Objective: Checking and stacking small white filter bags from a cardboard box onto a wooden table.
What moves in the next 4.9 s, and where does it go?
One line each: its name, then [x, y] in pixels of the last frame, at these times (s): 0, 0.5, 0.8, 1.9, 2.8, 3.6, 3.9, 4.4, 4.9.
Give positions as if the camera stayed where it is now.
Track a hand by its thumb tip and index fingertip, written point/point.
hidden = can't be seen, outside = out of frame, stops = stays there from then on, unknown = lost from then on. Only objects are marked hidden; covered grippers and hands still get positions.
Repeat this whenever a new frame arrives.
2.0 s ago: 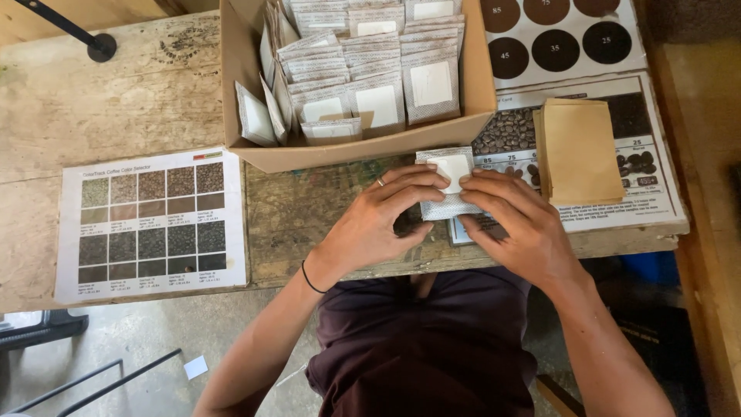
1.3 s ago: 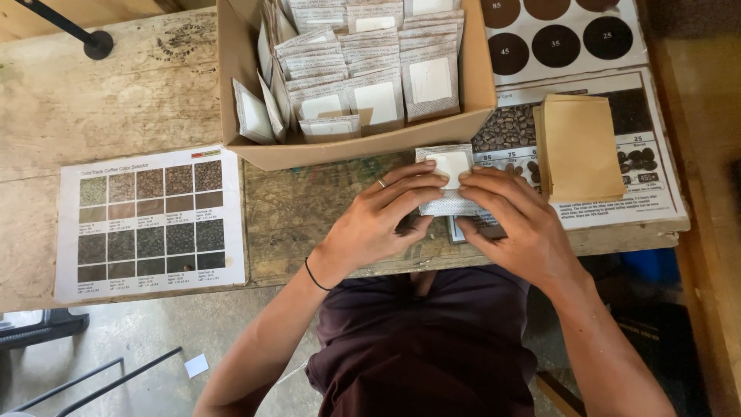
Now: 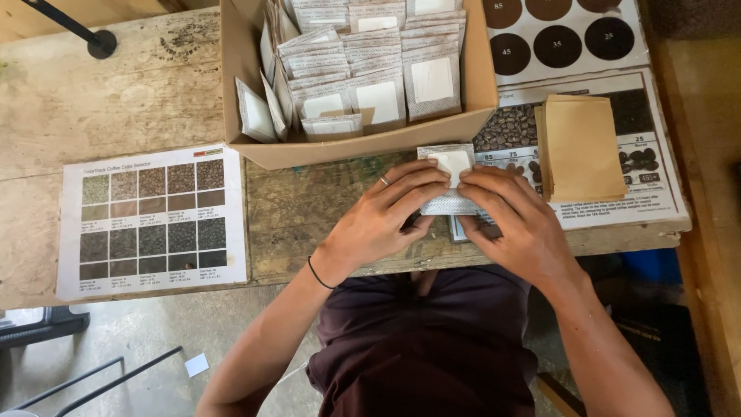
small white filter bag: [377, 101] [377, 101] [377, 101] [377, 101] [376, 93] [375, 41] [388, 44] [390, 74] [386, 72]
left hand: [432, 207]/[452, 187] [442, 221]/[447, 199] [414, 200]/[401, 162] [411, 204]/[417, 178] [369, 89]/[368, 77] [337, 7]/[338, 11] [351, 37]/[347, 27] [381, 51]/[378, 39] [365, 41]/[367, 51]
right hand: [460, 210]/[455, 187] [456, 223]/[454, 195] [482, 188]/[483, 148] [496, 176]/[491, 155] [402, 36]/[388, 27] [398, 73]/[406, 23] [417, 51]/[416, 5] [405, 35]/[397, 5] [395, 47]/[397, 18]

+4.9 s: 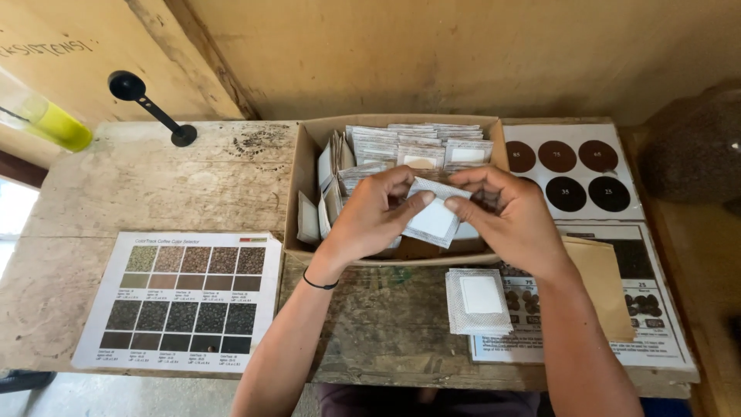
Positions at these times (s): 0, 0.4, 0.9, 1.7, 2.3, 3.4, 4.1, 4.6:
small white filter bag: [434, 213] [433, 221] [435, 206] [439, 199] [435, 217] [432, 216] [431, 196] [440, 208]
left hand: [424, 194]/[423, 200] [428, 198]/[430, 196] [422, 178]/[432, 183] [432, 212]/[431, 184] [429, 196]/[431, 196] [418, 183]/[422, 199] [420, 196]/[417, 180] [432, 214]/[422, 179]
right hand: [448, 203]/[450, 181] [447, 206]/[450, 185] [446, 204]/[446, 178] [437, 213]/[445, 188] [450, 201]/[453, 205] [446, 199]/[445, 205] [451, 205]/[452, 172] [457, 197]/[456, 153]

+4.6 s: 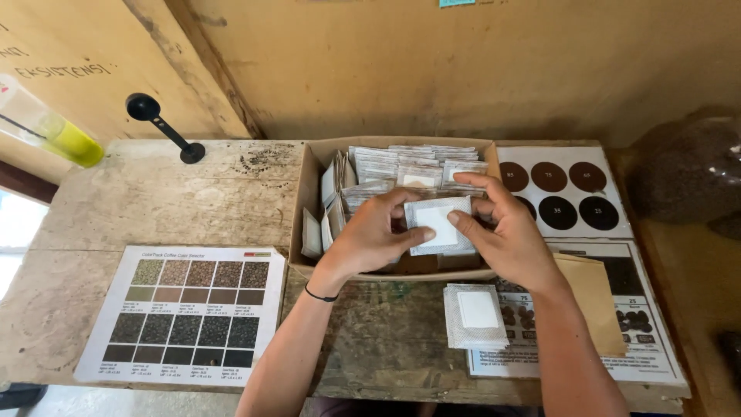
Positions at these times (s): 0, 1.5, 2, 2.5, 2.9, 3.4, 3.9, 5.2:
small white filter bag: [439, 226] [491, 309] [484, 317] stops
left hand: [432, 231]/[422, 198] [467, 305]/[459, 274] [490, 373]/[475, 330] [472, 361]/[469, 329] [469, 355]/[464, 331] [464, 353]/[442, 299] [471, 364]/[448, 303] [480, 363]/[448, 300]
right hand: [455, 216]/[453, 175] [503, 318]/[523, 307] [490, 322]/[496, 326] [496, 335]/[484, 312] [500, 334]/[487, 309] [507, 338]/[510, 296] [510, 348]/[515, 304] [507, 347]/[514, 301]

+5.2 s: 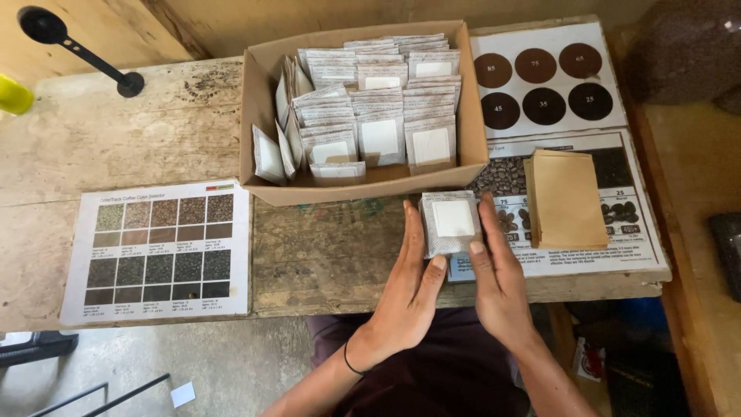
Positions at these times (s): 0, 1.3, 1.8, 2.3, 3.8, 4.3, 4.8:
small white filter bag: [381, 138] [381, 138] [381, 138] [376, 137] [399, 132] [395, 134] [396, 141]
left hand: [440, 260]/[411, 204] [434, 259]/[437, 221] [420, 242]/[421, 237] [350, 171]/[350, 155] [384, 110]/[371, 118] [385, 99]/[386, 107] [381, 99]/[388, 109]
right hand: [474, 245]/[485, 198] [451, 241]/[446, 231] [456, 225]/[462, 232] [386, 126]/[376, 121] [399, 111]/[398, 96] [399, 100]/[395, 92] [398, 114]/[395, 119]

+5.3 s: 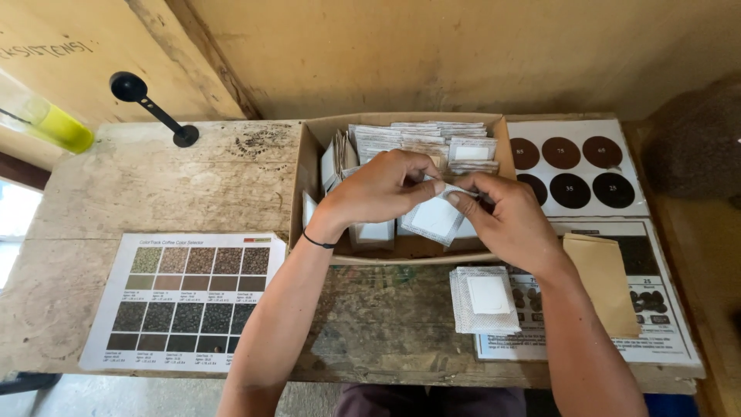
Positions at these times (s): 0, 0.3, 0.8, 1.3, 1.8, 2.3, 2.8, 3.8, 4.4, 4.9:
small white filter bag: [437, 212] [436, 212] [440, 213] [439, 211] [445, 199] [440, 188] [447, 190] [451, 184] [452, 193] [453, 184]
left hand: [434, 185]/[440, 190] [438, 185]/[438, 189] [442, 183]/[442, 187] [439, 177]/[437, 185] [423, 206]/[429, 197] [420, 188]/[424, 176] [429, 178]/[433, 174] [426, 183]/[419, 189] [428, 181]/[429, 183] [440, 192]/[428, 187]
right hand: [453, 195]/[448, 199] [454, 188]/[450, 192] [455, 188]/[451, 192] [446, 202]/[447, 190] [448, 203]/[456, 162] [463, 198]/[468, 137] [451, 195]/[447, 185] [467, 180]/[472, 156] [459, 193]/[464, 167] [457, 189]/[460, 173]

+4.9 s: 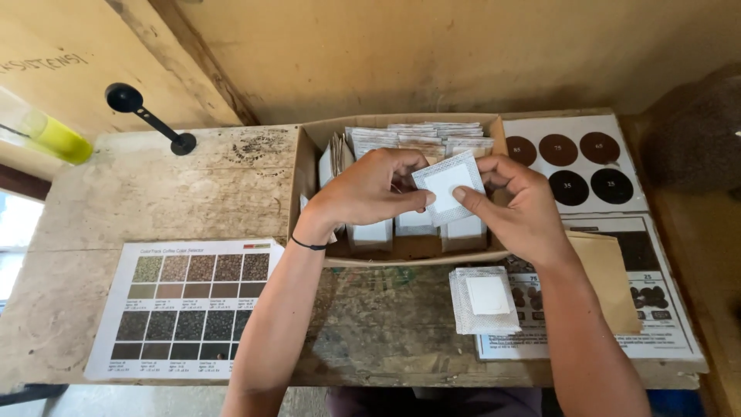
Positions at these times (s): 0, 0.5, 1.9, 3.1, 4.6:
small white filter bag: [449, 188] [449, 181] [447, 190] [427, 290] [426, 287]
left hand: [436, 196]/[424, 191] [425, 182]/[422, 180] [422, 197]/[420, 177] [416, 306]/[411, 291] [421, 303]/[416, 283]
right hand: [453, 192]/[456, 176] [460, 184]/[459, 177] [456, 203]/[473, 145] [509, 274]/[509, 276] [518, 276]/[515, 273]

